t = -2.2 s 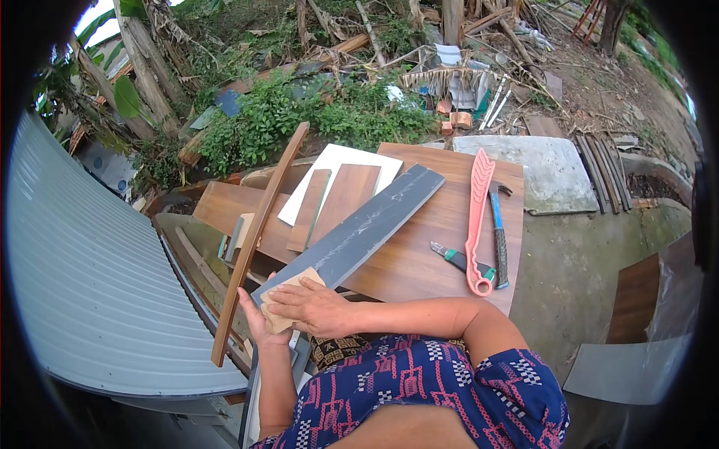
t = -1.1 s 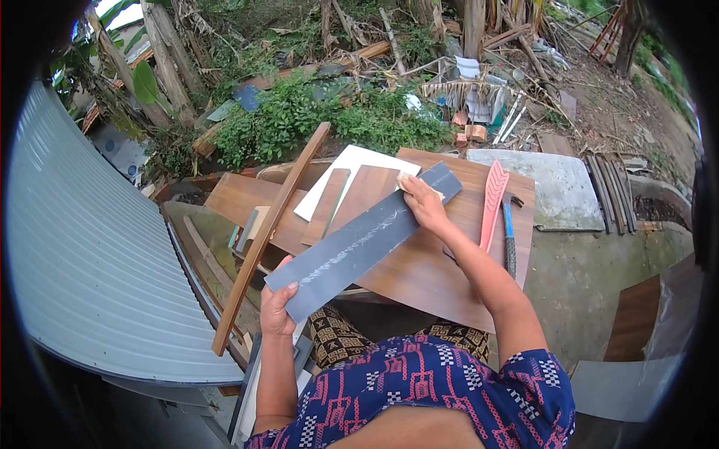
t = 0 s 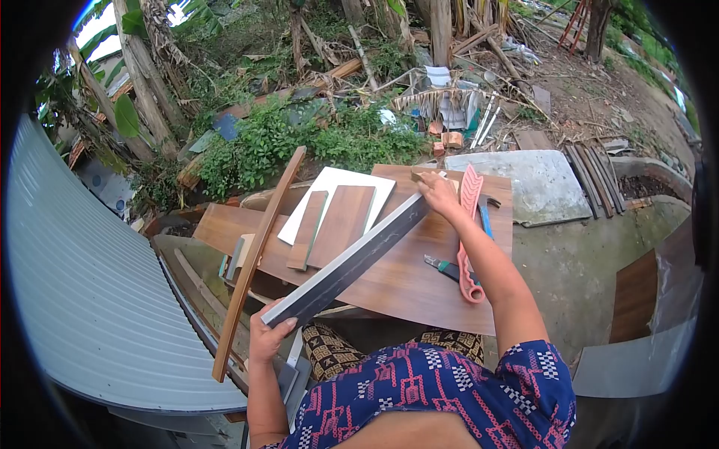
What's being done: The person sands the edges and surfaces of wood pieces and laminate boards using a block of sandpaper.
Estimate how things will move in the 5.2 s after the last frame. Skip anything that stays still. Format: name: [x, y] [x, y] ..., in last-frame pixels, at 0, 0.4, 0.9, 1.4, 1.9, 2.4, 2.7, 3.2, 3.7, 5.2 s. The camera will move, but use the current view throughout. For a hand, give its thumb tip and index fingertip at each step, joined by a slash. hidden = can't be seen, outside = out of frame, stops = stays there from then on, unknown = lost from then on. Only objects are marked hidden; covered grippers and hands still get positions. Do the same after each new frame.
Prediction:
short grey laminate board with blue lines: [362, 254] [363, 252] [356, 255] [353, 252] [341, 244] [345, 228] [341, 229] [344, 227] [344, 229] [338, 255]
tan piece of sandpaper: [433, 182] [371, 229] [370, 224] [345, 239] [404, 206] [283, 279] [402, 193] [372, 201] [374, 205] [393, 197]
left hand: [295, 322]/[290, 300] [294, 323]/[290, 301] [294, 323]/[290, 302] [294, 319]/[291, 301] [258, 275]/[265, 264] [243, 264]/[268, 258] [241, 264]/[268, 268] [242, 265]/[273, 269] [244, 269]/[274, 271] [253, 285]/[277, 281]
right hand: [416, 189]/[414, 180] [367, 250]/[357, 233] [358, 239]/[350, 227] [342, 258]/[331, 243] [390, 207]/[388, 195] [301, 296]/[277, 275] [385, 202]/[388, 182] [364, 222]/[360, 198] [366, 225]/[364, 204] [383, 208]/[379, 198]

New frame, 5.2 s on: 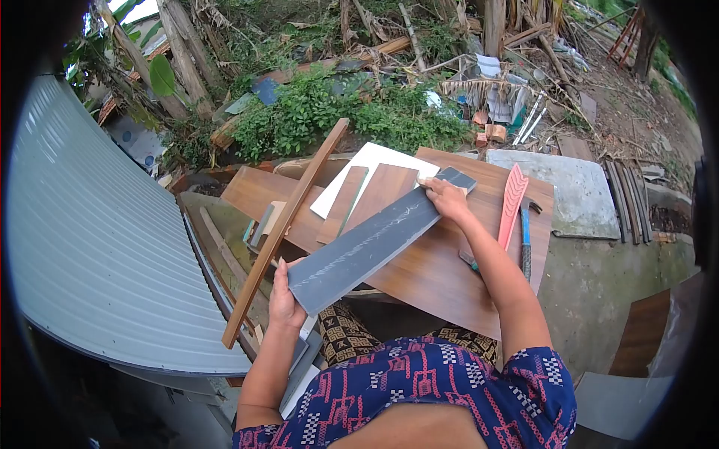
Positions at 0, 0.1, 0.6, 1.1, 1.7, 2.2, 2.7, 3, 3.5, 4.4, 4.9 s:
short grey laminate board with blue lines: [376, 239] [375, 240] [374, 241] [394, 237] [374, 234] [379, 224] [376, 229] [383, 223] [380, 232] [364, 246] [340, 232]
tan piece of sandpaper: [438, 184] [392, 210] [292, 285] [384, 244] [344, 197] [321, 263] [437, 183] [349, 264] [449, 168] [442, 192] [438, 218]
left hand: [281, 261]/[307, 259] [269, 260]/[306, 256] [267, 266]/[297, 255] [314, 279]/[326, 263] [315, 290]/[316, 275] [283, 280]/[299, 269] [301, 292]/[300, 273] [300, 293]/[301, 276] [309, 306]/[309, 290] [308, 310]/[312, 298] [273, 283]/[279, 272]
right hand: [427, 194]/[423, 184] [386, 223]/[378, 208] [304, 307]/[282, 289] [405, 253]/[383, 241] [358, 198]/[360, 204] [329, 287]/[313, 263] [420, 187]/[421, 174] [356, 280]/[344, 256] [438, 173]/[442, 162] [440, 205]/[441, 191] [432, 230]/[435, 216]

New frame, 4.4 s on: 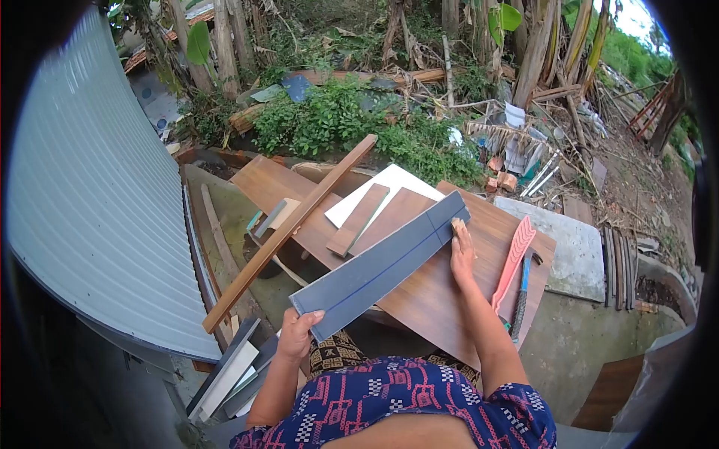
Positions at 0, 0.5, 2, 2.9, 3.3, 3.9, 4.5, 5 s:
short grey laminate board with blue lines: [384, 263] [357, 244] [322, 218] [320, 224] stops
tan piece of sandpaper: [458, 228] [450, 251] [448, 253] [438, 249] [439, 248] [440, 248] hidden hidden
left hand: [320, 313]/[325, 303] [282, 279]/[290, 270] [261, 272]/[269, 274] [309, 375]/[304, 377] [325, 399]/[319, 400] [292, 365]/[290, 368] [251, 325]/[260, 331] [251, 328]/[258, 332]
right hand: [454, 239]/[457, 226] [442, 261]/[446, 248] [436, 264]/[446, 249] [436, 261]/[438, 247] [438, 259]/[439, 246] [438, 258]/[441, 244] [435, 256]/[441, 242] [369, 236]/[372, 224]

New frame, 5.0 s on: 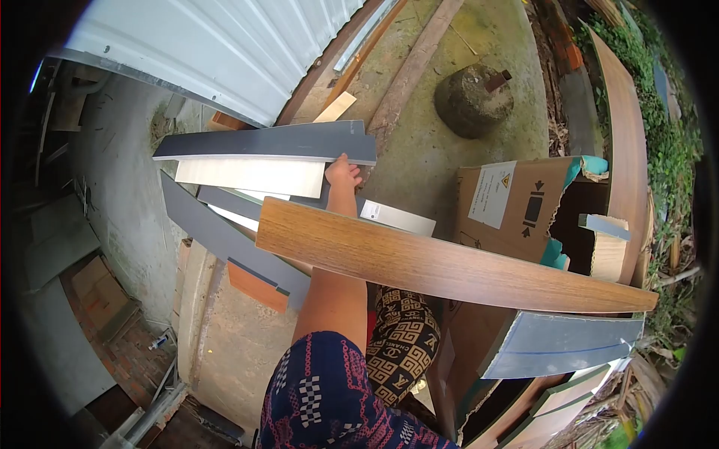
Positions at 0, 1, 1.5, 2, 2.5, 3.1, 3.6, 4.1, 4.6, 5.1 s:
long plain grey laminate board: [265, 144] hidden hidden hidden hidden hidden hidden hidden outside outside

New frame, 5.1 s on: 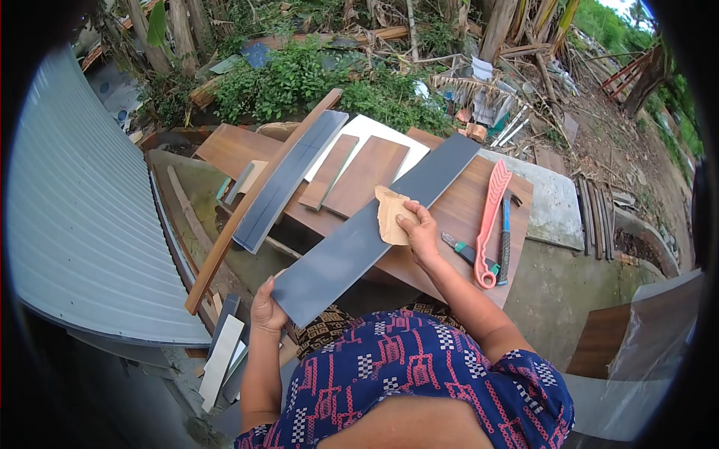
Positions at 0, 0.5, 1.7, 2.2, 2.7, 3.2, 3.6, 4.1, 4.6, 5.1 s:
tan piece of sandpaper: [394, 214] [363, 225] [383, 197] [459, 133] [429, 161] [327, 245] [329, 248] [327, 244] [301, 245] [439, 149]
long plain grey laminate board: [380, 227] [376, 231] [387, 214] [390, 214] [388, 215] [386, 217] [356, 241] [342, 255] [348, 229] [399, 200]
left hand: [270, 278]/[293, 270] [271, 278]/[298, 274] [282, 283]/[295, 276] [277, 281]/[290, 275] [268, 274]/[290, 274] [256, 271]/[295, 267] [278, 272]/[296, 268] [293, 275]/[295, 269] [290, 287]/[289, 262] [292, 289]/[289, 261]
right hand: [401, 217]/[405, 204] [353, 253]/[361, 220] [390, 220]/[384, 200] [453, 141]/[458, 132] [428, 175]/[431, 161] [330, 273]/[324, 246] [346, 265]/[333, 243] [343, 262]/[332, 239] [324, 270]/[299, 248] [444, 165]/[439, 152]

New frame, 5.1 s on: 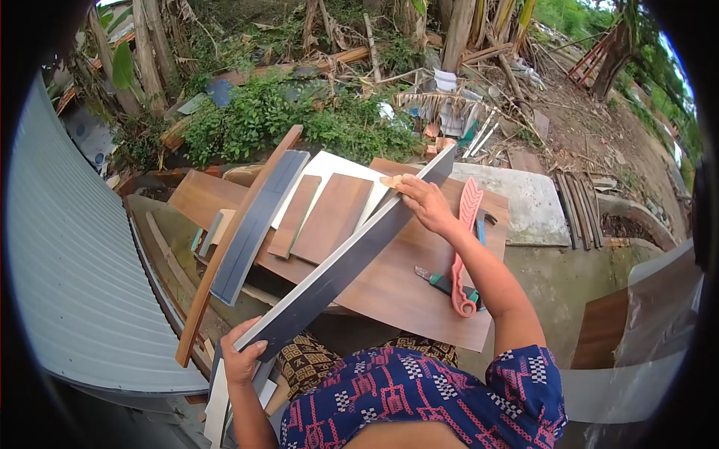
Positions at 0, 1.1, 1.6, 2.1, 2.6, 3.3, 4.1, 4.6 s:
tan piece of sandpaper: [399, 183] [339, 255] [291, 293] [423, 157] [442, 186] [357, 258] [347, 215] [216, 337]
long plain grey laminate board: [359, 247] [351, 257] [351, 258] [362, 250] [349, 256] [346, 263] [312, 261] [314, 254]
left hand: [265, 346]/[259, 319] [265, 351]/[251, 311] [267, 351]/[240, 303] [272, 354]/[256, 315] [259, 340]/[258, 317] [253, 338]/[257, 318] [242, 349]/[234, 332] [237, 347]/[221, 321]
right hand: [406, 199]/[399, 186] [343, 280]/[333, 259] [304, 316]/[287, 296] [423, 168]/[422, 159] [445, 184]/[439, 180] [373, 244]/[361, 246] [360, 215]/[347, 220] [238, 356]/[208, 340]

